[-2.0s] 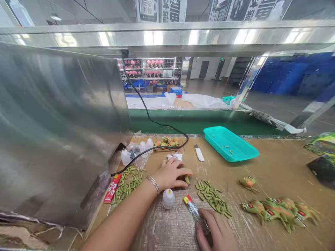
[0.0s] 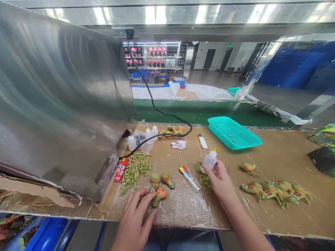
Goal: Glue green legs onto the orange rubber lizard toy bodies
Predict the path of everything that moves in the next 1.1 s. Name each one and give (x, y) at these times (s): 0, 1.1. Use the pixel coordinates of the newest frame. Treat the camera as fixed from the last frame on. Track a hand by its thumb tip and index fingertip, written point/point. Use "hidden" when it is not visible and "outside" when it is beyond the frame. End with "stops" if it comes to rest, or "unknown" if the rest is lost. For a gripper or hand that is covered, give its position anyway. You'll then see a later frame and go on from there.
translucent glue bottle with yellow nozzle: (210, 161) (186, 203)
orange and green lizard body: (160, 195) (168, 211)
left hand: (152, 208)/(158, 194) (160, 215)/(168, 208)
right hand: (205, 164)/(206, 158) (183, 203)/(181, 191)

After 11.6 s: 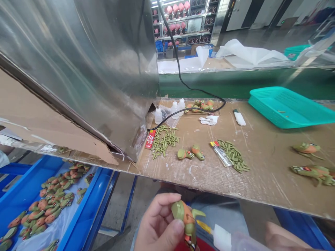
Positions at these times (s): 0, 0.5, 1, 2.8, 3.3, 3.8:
orange and green lizard body: hidden (184, 219) (168, 202) (176, 225) (181, 220) (185, 216)
small green rubber leg: hidden (198, 212) (177, 192) hidden hidden hidden

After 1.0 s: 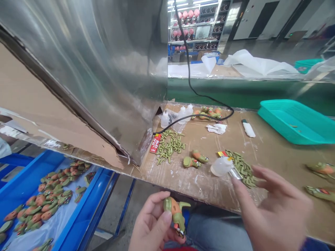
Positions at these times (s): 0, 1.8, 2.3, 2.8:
orange and green lizard body: (175, 214) (186, 243) (190, 237) (194, 232)
left hand: (173, 209)/(171, 194) outside/(180, 222) unknown

